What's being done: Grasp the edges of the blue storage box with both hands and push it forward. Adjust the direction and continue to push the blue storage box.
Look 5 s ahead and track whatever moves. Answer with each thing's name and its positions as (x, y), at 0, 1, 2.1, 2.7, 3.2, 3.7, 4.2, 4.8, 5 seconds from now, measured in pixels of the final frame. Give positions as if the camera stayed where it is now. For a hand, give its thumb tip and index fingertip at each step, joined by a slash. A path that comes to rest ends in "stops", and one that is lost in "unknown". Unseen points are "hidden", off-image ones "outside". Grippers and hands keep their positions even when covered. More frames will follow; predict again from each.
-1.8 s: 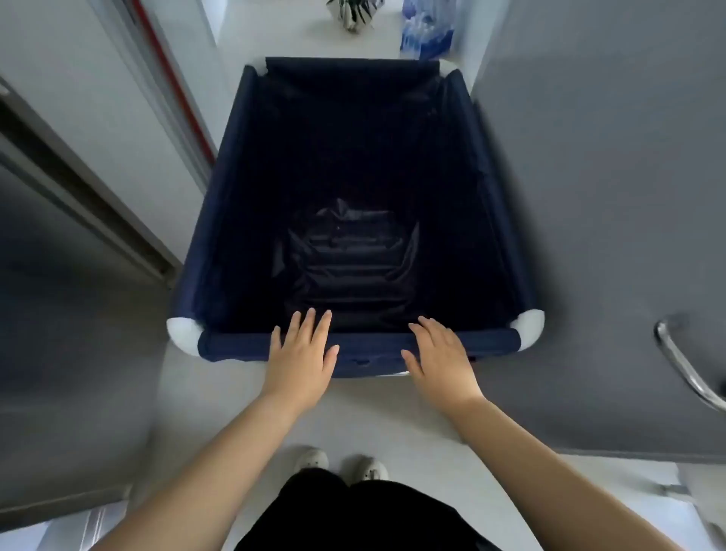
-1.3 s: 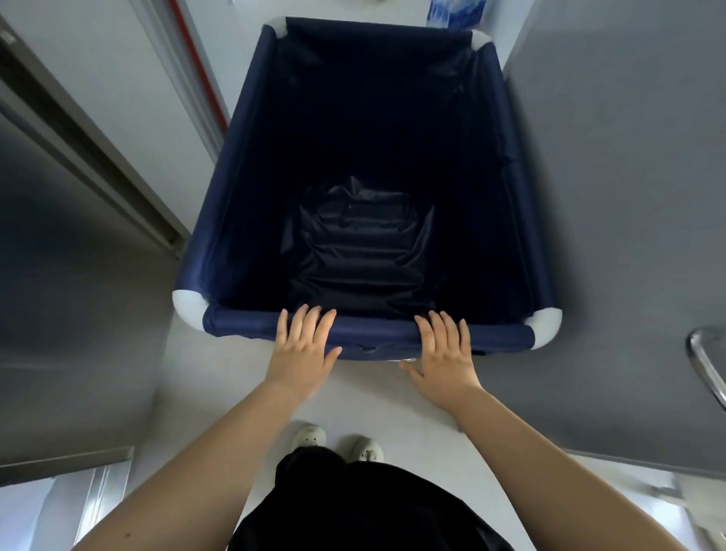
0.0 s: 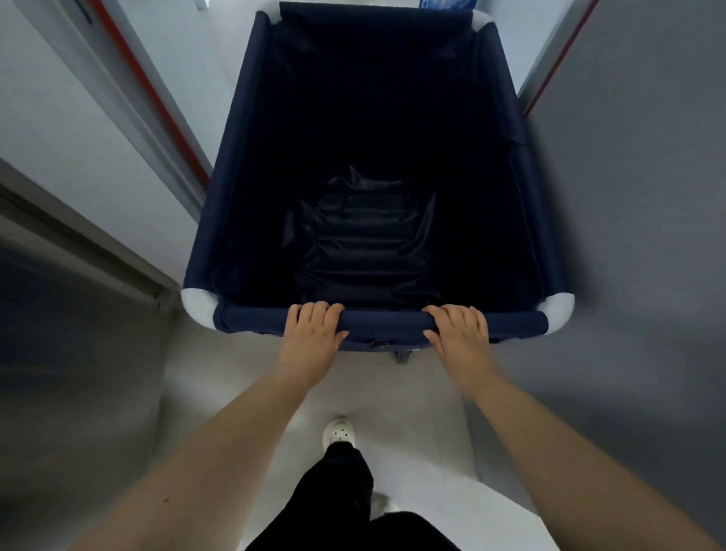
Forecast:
navy blue fabric storage box on wheels: (374, 176) (387, 55) outside outside outside outside outside outside outside
left hand: (344, 327)/(335, 304) (363, 178)/(354, 164) (369, 66)/(362, 57) (396, 18)/(394, 9) (370, 12)/outside (327, 5)/(343, 3) outside outside outside
right hand: (428, 330)/(430, 309) (428, 180)/(428, 167) (424, 63)/(424, 53) (447, 9)/(445, 3) outside outside (406, 1)/outside outside outside

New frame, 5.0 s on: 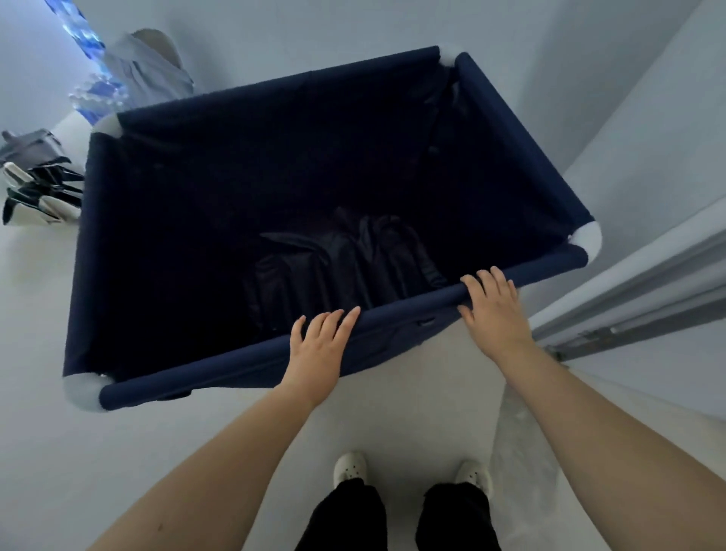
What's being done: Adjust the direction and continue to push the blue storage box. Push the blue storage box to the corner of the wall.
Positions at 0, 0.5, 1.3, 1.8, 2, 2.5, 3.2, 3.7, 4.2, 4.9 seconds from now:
navy blue fabric storage box on wheels: (315, 218) (335, 199) (416, 177) (397, 176) (367, 179) (309, 187) (250, 166) (218, 173) (200, 166) (251, 161)
left hand: (326, 360)/(348, 306) (376, 330)/(397, 277) (454, 302)/(483, 253) (379, 316)/(400, 272) (297, 347)/(313, 304) (215, 354)/(235, 308) (177, 281)/(204, 261) (166, 219)/(188, 204) (134, 215)/(159, 201) (190, 200)/(213, 187)
right hand: (462, 304)/(468, 276) (499, 265)/(501, 241) (582, 253)/(585, 227) (451, 289)/(447, 258) (375, 314)/(371, 277) (283, 339)/(288, 305) (182, 321)/(210, 307) (165, 316)/(189, 303) (121, 323)/(146, 309) (174, 294)/(196, 297)

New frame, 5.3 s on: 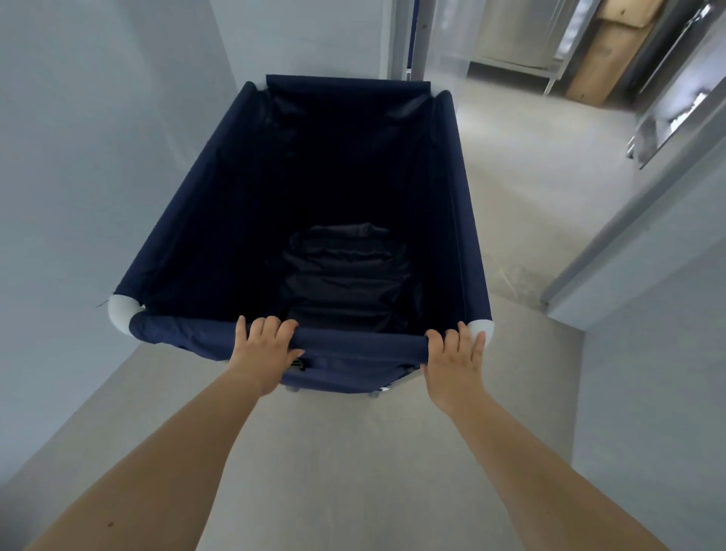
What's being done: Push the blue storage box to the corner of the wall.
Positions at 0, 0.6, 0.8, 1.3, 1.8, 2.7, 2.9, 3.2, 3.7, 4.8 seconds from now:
navy blue fabric storage box on wheels: (323, 229) (299, 232) (293, 240) (264, 305) (238, 373) (224, 252) (226, 224) (223, 215) (208, 210) (168, 186)
left hand: (300, 345)/(291, 318) (209, 342)/(207, 317) (201, 349)/(194, 329) (192, 454)/(175, 430) outside/(198, 546) (193, 392)/(177, 372) (189, 355)/(175, 335) (194, 354)/(182, 330) (149, 335)/(145, 324) (60, 252)/(64, 236)
right hand: (423, 356)/(432, 322) (355, 362)/(372, 329) (343, 368)/(364, 341) (364, 430)/(378, 398) (405, 477)/(413, 437) (342, 356)/(356, 327) (329, 325)/(344, 299) (333, 318)/(342, 288) (296, 321)/(310, 295) (171, 316)/(172, 267)

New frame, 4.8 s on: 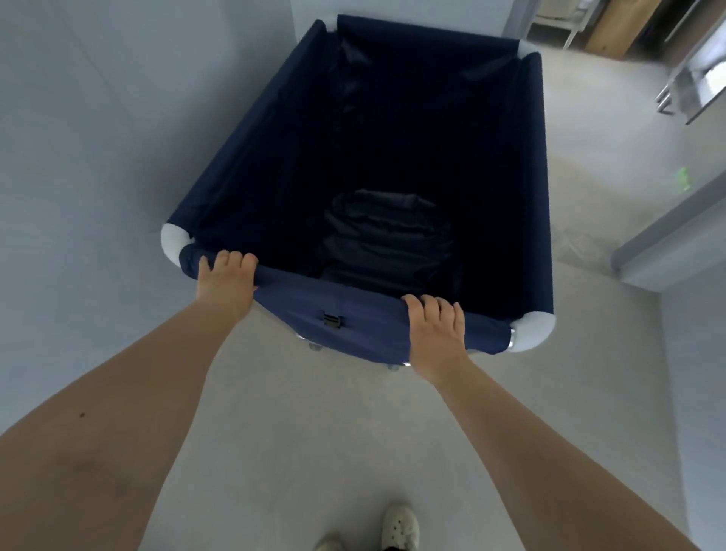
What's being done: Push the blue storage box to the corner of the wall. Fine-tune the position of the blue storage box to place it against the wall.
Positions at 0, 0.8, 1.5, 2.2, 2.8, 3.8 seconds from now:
navy blue fabric storage box on wheels: (391, 191) (360, 221) (366, 201) (319, 175) (310, 163) (332, 148)
left hand: (253, 282)/(250, 260) (254, 362)/(243, 341) (253, 324)/(242, 302) (195, 268)/(194, 247) (191, 244)/(188, 222) (267, 242)/(260, 245)
right hand: (415, 345)/(410, 289) (454, 371)/(433, 321) (439, 343)/(420, 297) (360, 326)/(349, 275) (320, 302)/(330, 264) (316, 263)/(319, 253)

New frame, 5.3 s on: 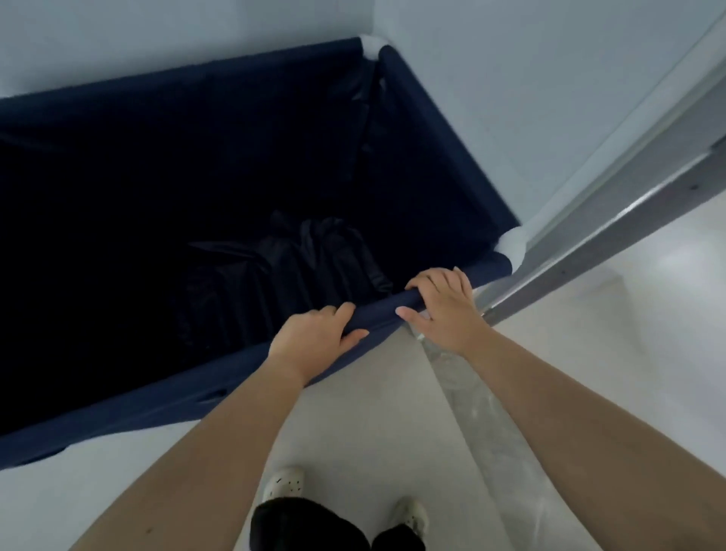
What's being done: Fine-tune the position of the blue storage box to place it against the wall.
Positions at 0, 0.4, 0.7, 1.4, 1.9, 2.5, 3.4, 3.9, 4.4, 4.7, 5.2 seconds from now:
navy blue fabric storage box on wheels: (227, 227) (223, 217) (222, 208) (242, 194) (193, 214) (137, 220) (133, 221) (110, 210) (123, 197) (129, 195) (136, 196)
left hand: (362, 332)/(346, 311) (355, 297)/(339, 282) (348, 297)/(331, 274) (346, 287)/(330, 264) (258, 316)/(250, 281) (66, 387)/(61, 350) (34, 385)/(18, 341) outside outside outside outside
right hand: (400, 306)/(409, 291) (387, 274)/(397, 258) (379, 272)/(393, 257) (381, 265)/(397, 252) (352, 285)/(373, 245) (114, 358)/(144, 317) (154, 335)/(191, 298) (121, 337)/(177, 323) (142, 352)/(167, 324) (161, 356)/(169, 327) (155, 362)/(160, 332)

